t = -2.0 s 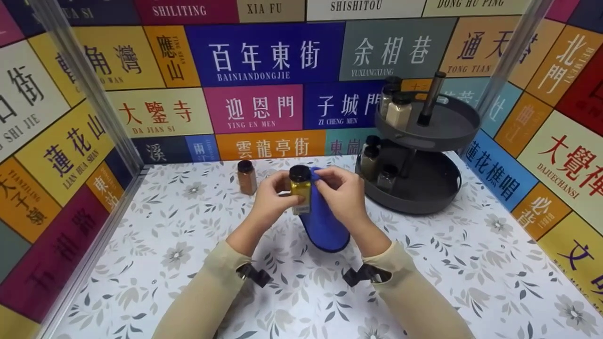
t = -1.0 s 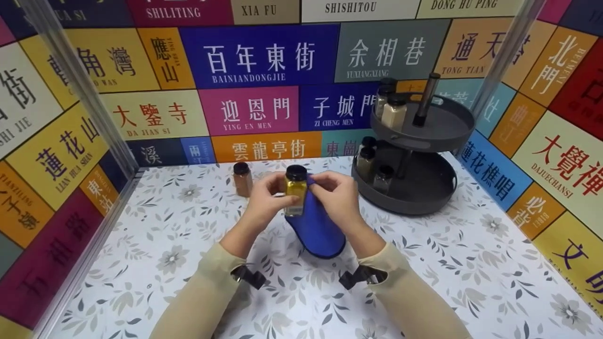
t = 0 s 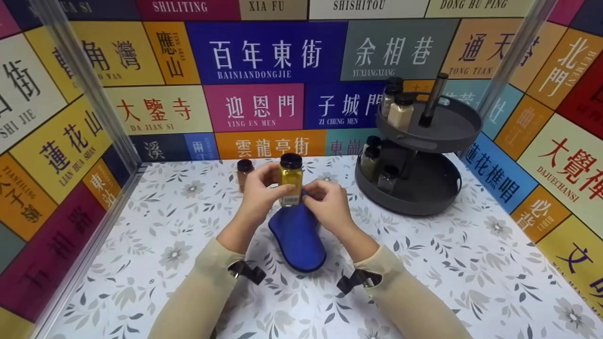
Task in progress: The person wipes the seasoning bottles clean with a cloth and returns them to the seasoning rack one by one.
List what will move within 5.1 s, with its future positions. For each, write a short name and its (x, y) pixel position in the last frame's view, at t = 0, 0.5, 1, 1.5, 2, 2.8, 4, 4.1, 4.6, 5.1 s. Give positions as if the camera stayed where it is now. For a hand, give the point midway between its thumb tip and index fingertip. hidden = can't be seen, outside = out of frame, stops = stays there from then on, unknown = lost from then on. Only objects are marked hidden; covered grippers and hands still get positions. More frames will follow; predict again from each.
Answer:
yellow seasoning bottle with black cap: (291, 179) (299, 184) (306, 192) (295, 181) (302, 185) (306, 190) (310, 193) (311, 193) (297, 182) (295, 199)
blue cloth: (299, 235) (316, 231) (330, 208) (304, 234) (318, 233) (327, 221) (337, 209) (338, 208) (309, 236) (341, 204)
left hand: (298, 172) (306, 177) (314, 185) (302, 173) (310, 177) (314, 182) (318, 185) (318, 185) (304, 173) (301, 193)
right hand: (308, 189) (317, 180) (331, 165) (311, 186) (318, 183) (327, 171) (336, 164) (337, 163) (316, 186) (352, 158)

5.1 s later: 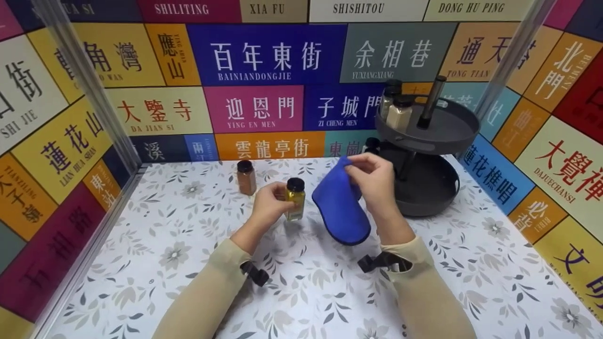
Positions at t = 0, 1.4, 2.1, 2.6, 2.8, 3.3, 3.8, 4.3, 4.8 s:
yellow seasoning bottle with black cap: (295, 200) (301, 204) (310, 197) (297, 186) (298, 186) (305, 193) (299, 188) (303, 190) (306, 195)
blue cloth: (340, 204) (335, 201) (333, 211) (312, 232) (310, 234) (326, 215) (312, 234) (323, 228) (330, 218)
left hand: (300, 193) (305, 201) (316, 193) (305, 179) (306, 179) (313, 186) (306, 180) (310, 183) (315, 189)
right hand: (351, 159) (354, 158) (331, 166) (318, 184) (317, 185) (329, 169) (317, 184) (322, 179) (330, 169)

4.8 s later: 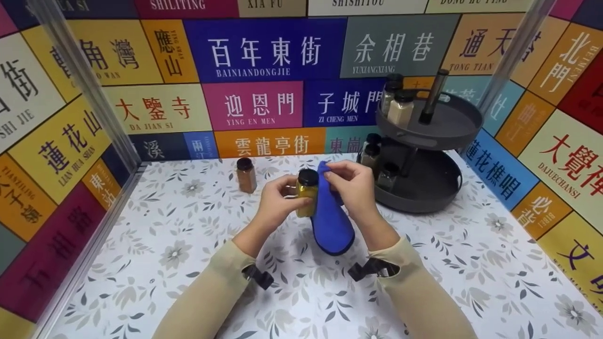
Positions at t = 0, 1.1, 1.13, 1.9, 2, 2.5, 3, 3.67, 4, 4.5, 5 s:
yellow seasoning bottle with black cap: (306, 193) (306, 192) (307, 192) (299, 185) (300, 185) (309, 193) (298, 183) (304, 190) (301, 188) (284, 177) (290, 183)
blue cloth: (331, 216) (332, 213) (332, 213) (313, 234) (313, 233) (333, 211) (308, 234) (326, 212) (323, 211) (329, 211) (342, 217)
left hand: (315, 186) (314, 184) (315, 185) (307, 177) (308, 177) (317, 186) (305, 175) (312, 184) (306, 182) (290, 170) (296, 175)
right hand: (330, 166) (332, 164) (332, 164) (315, 185) (317, 182) (334, 163) (313, 185) (328, 168) (328, 168) (347, 165) (373, 179)

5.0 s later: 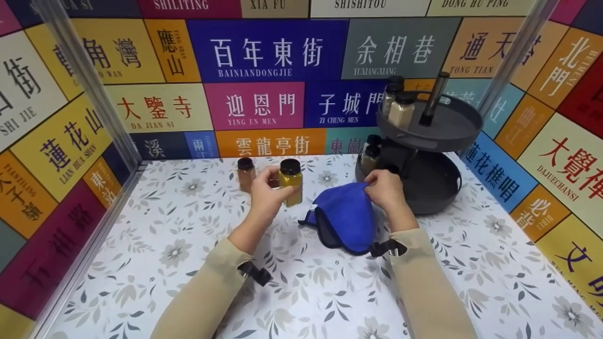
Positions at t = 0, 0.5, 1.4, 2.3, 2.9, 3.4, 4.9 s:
yellow seasoning bottle with black cap: (291, 183) (297, 187) (305, 192) (353, 152) (376, 158) (381, 169) (379, 169)
left hand: (297, 175) (304, 181) (310, 186) (356, 148) (378, 154) (384, 168) (250, 164)
right hand: (373, 180) (411, 195) (404, 195) (406, 196) (407, 196) (407, 196) (375, 185)

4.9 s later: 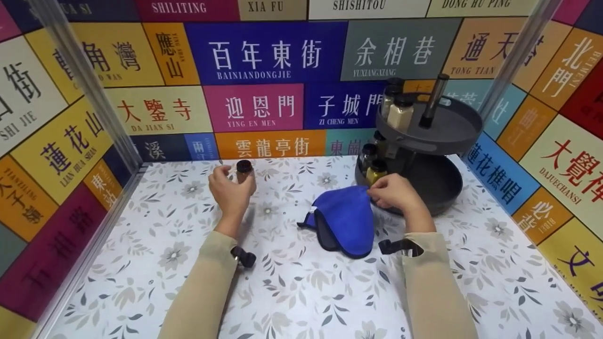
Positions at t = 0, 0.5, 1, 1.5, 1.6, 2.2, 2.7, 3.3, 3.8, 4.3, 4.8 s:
blue cloth: (342, 220) (341, 219) (339, 218) (329, 202) (323, 197) (319, 195) (321, 208) (320, 216) (333, 219) (325, 222) (336, 222)
brown seasoning bottle with black cap: (245, 176) (245, 175) (246, 175) (266, 177) (273, 176) (305, 189) (302, 187) (303, 186) (310, 192) (305, 187) (313, 195)
left hand: (248, 167) (255, 172) (256, 174) (273, 172) (280, 172) (313, 183) (311, 183) (312, 183) (316, 189) (312, 184) (319, 193)
right hand: (374, 188) (368, 189) (358, 187) (352, 172) (349, 170) (336, 166) (331, 175) stops

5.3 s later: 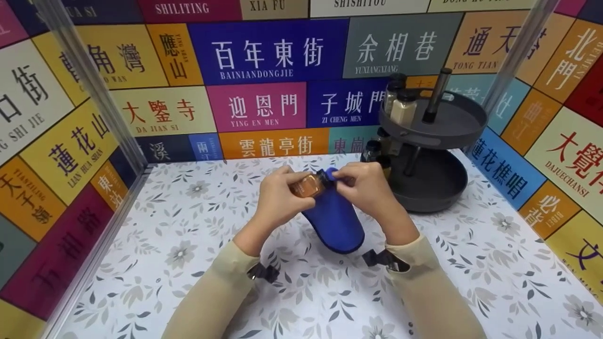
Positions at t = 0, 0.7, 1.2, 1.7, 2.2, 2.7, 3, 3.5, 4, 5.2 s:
blue cloth: (334, 217) (343, 216) (339, 219) (341, 219) (332, 205) (324, 211) (314, 225) (330, 221) (335, 203) (330, 213)
brown seasoning bottle with black cap: (311, 185) (316, 192) (307, 184) (311, 194) (309, 181) (304, 181) (301, 176) (308, 183) stops
left hand: (318, 182) (322, 190) (315, 181) (317, 189) (317, 178) (313, 176) (310, 169) (315, 179) (318, 185) (317, 178)
right hand: (340, 174) (339, 172) (340, 177) (338, 177) (335, 164) (326, 172) (321, 181) (327, 173) (335, 160) (330, 168)

